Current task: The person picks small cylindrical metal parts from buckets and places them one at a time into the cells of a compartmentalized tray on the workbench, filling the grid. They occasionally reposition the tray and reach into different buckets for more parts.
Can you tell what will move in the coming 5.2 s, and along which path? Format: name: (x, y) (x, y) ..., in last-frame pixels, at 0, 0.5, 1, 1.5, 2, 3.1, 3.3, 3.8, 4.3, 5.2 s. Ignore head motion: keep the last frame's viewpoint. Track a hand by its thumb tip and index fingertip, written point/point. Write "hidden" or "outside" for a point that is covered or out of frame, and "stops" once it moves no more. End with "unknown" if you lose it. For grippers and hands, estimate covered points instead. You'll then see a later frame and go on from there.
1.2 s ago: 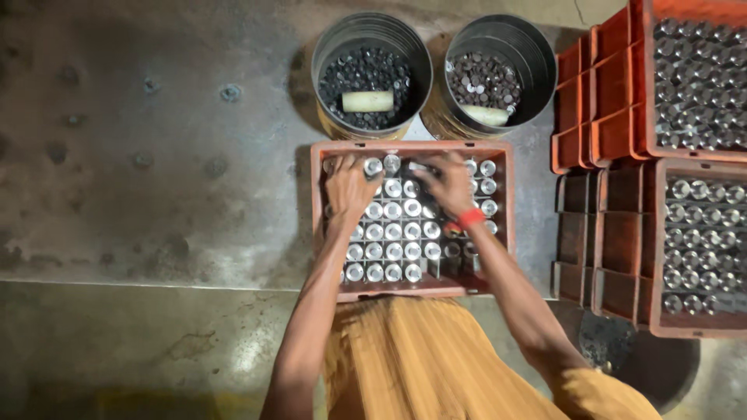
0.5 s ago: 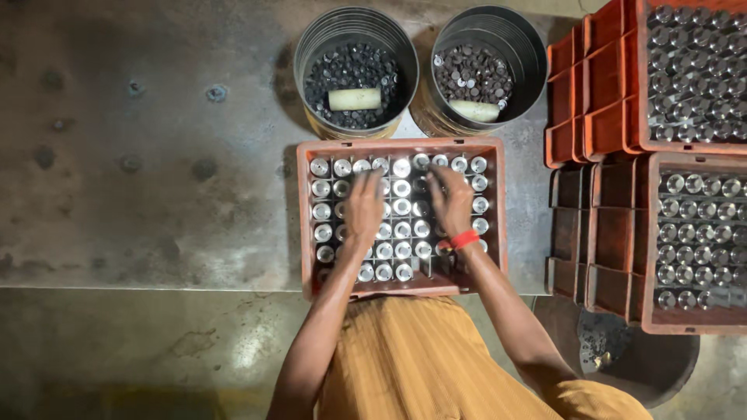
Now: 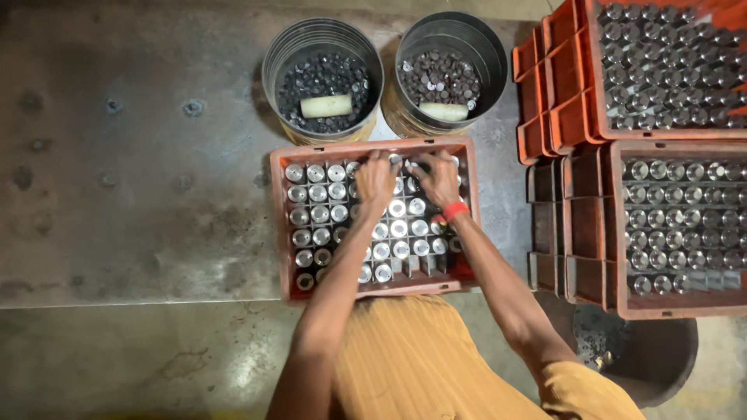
shiny metal cylinder: (451, 163) (451, 163) (448, 165) (474, 172) (452, 163) stops
shiny metal cylinder: (317, 192) (317, 192) (317, 192) (317, 192) (317, 192) (356, 202) (330, 194) (322, 192) stops
shiny metal cylinder: (299, 216) (299, 216) (299, 216) (299, 216) (299, 216) hidden hidden (312, 210) (315, 223) (294, 216)
shiny metal cylinder: (320, 215) (320, 215) (320, 215) (320, 215) (320, 215) (320, 215) (320, 215) (326, 213) (351, 221) (322, 215)
shiny metal cylinder: (321, 236) (321, 236) (321, 236) (321, 236) (321, 236) (321, 236) (321, 236) (321, 236) (333, 237) (355, 239)
left hand: (403, 159)/(387, 145) (395, 183)/(387, 158) (435, 168)/(423, 158) (418, 145)/(422, 149) (403, 193)/(407, 180) (318, 193)/(303, 178) (319, 219)/(318, 190) (324, 211)/(310, 198) (330, 227)/(315, 208) (303, 239)/(296, 233)
right hand: (407, 166)/(414, 155) (412, 181)/(429, 167) (438, 166)/(450, 152) (488, 149)/(472, 156) (444, 197)/(448, 185) (347, 200)/(349, 187) (345, 210)/(344, 186) (324, 216)/(332, 205) (344, 228)/(358, 219) (374, 217)/(370, 208)

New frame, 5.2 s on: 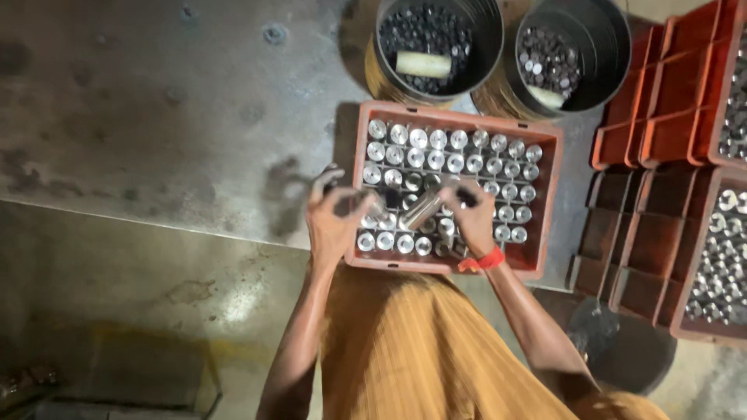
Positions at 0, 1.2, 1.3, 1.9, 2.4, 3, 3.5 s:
shiny metal cylinder: (421, 210) (392, 204) (389, 203) (389, 203) (389, 203) hidden hidden
shiny metal cylinder: hidden (422, 223) (410, 228) (389, 224) (389, 224) (389, 224) hidden
shiny metal cylinder: (385, 240) hidden hidden (385, 244) (429, 240) (385, 242) (385, 242)
left hand: (369, 200)/(361, 192) (372, 218)/(365, 203) (380, 232)/(369, 209) (360, 249)/(366, 240) (378, 238)/(374, 225) (382, 210)/(389, 199) (427, 160)/(408, 150)
right hand: (441, 192)/(435, 181) (428, 213)/(429, 198) (402, 233)/(408, 212) (389, 254)/(389, 241) (430, 233)/(427, 218) (426, 205)/(429, 194) (427, 161)/(437, 151)

